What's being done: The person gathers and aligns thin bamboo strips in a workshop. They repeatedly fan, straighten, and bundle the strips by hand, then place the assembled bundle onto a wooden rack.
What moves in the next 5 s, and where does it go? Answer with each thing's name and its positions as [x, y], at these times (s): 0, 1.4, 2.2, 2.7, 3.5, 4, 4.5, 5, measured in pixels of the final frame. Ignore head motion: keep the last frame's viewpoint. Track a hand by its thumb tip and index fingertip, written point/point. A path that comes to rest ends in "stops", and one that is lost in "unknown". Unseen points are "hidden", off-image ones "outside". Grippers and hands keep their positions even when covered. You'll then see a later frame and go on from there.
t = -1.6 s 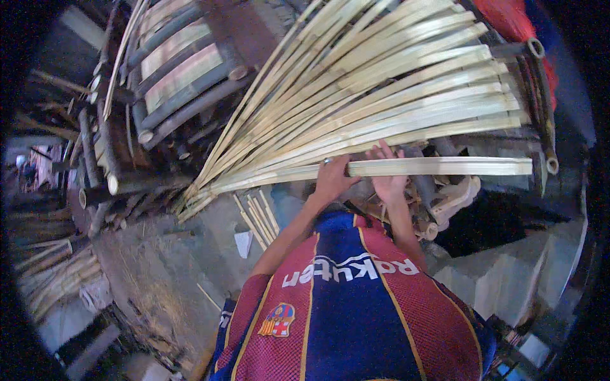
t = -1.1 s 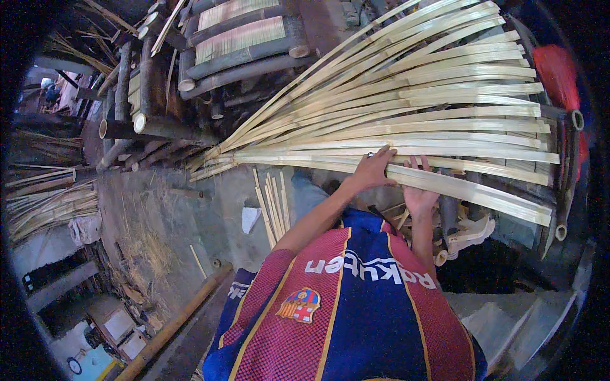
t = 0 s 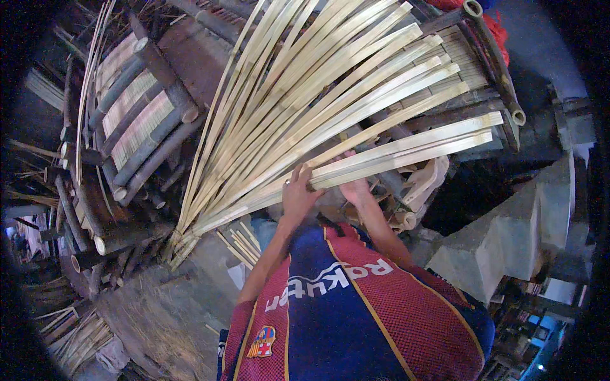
bundle of pale bamboo strips: [329, 175] [327, 167] [327, 171] [330, 177] [322, 161] [312, 167] [318, 166] [314, 162]
left hand: [323, 191]/[308, 169] [315, 186]/[304, 169] [315, 194]/[303, 173] [311, 194]/[309, 172] [308, 176]/[302, 163] [299, 174]/[297, 158] [306, 181]/[300, 160] [304, 178]/[293, 165]

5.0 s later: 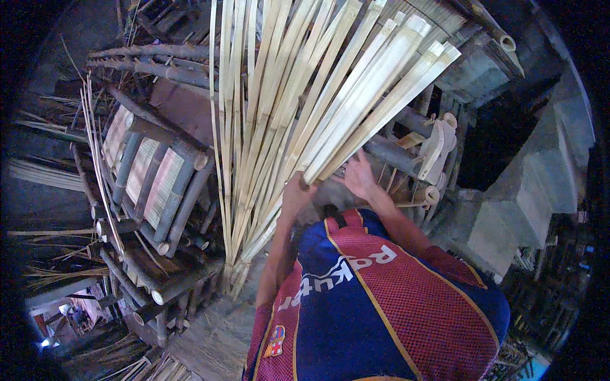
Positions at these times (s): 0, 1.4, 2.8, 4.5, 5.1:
bundle of pale bamboo strips: [322, 168] [319, 166] [328, 166] [329, 181] [328, 174]
left hand: [318, 186]/[304, 177] [312, 186]/[304, 175] [323, 185]/[310, 176] [320, 200]/[314, 190] [318, 194]/[313, 177]
right hand: [359, 146]/[334, 147] [360, 145]/[335, 147] [358, 145]/[332, 148] [326, 158]/[323, 157] [322, 160]/[318, 157]

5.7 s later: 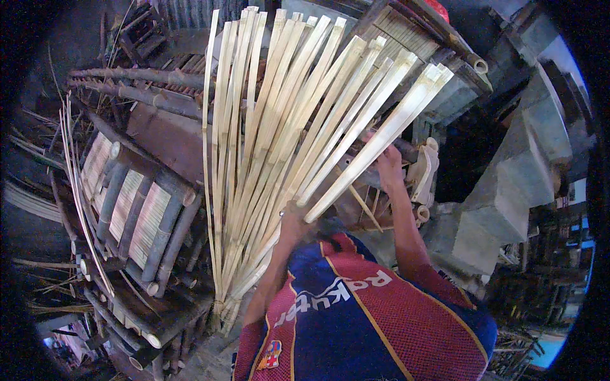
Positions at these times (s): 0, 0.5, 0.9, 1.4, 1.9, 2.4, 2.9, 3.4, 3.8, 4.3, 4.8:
bundle of pale bamboo strips: [326, 200] [325, 200] [324, 200] [324, 202] [323, 203] [324, 204] [326, 204] [323, 201] [325, 203] [317, 197] [313, 196]
left hand: [315, 223]/[311, 202] [314, 224]/[311, 203] [315, 222]/[310, 206] [316, 221]/[310, 209] [316, 221]/[311, 209] [317, 223]/[311, 211] [318, 223]/[313, 211] [317, 220]/[310, 207] [319, 222]/[312, 209] [311, 218]/[306, 205] [302, 216]/[297, 206]
right hand: [373, 144]/[370, 135] [360, 137]/[364, 132] [374, 138]/[375, 131] [375, 161]/[359, 158] [348, 166]/[348, 159] [341, 170]/[348, 159] [343, 168]/[353, 158] [348, 169]/[344, 163] [342, 172]/[346, 163] [350, 176]/[343, 167] [347, 179]/[346, 176]

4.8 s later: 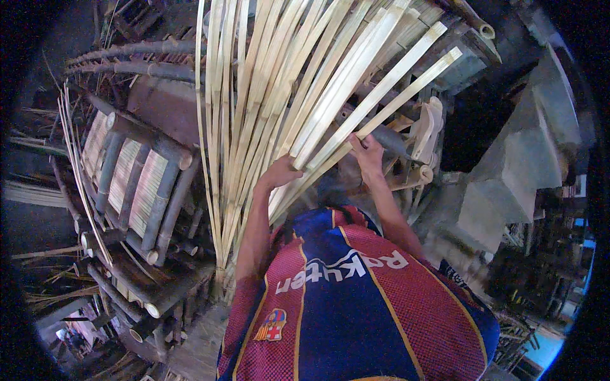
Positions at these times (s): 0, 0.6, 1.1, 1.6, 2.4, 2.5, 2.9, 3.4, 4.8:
right hand: [351, 136]/[350, 133] [336, 153]/[332, 146] [343, 142]/[342, 140] [340, 146]/[347, 161] [328, 154]/[326, 149] [331, 150]/[328, 146] [330, 154]/[330, 149] [327, 153]/[327, 158] [328, 140]/[328, 142]

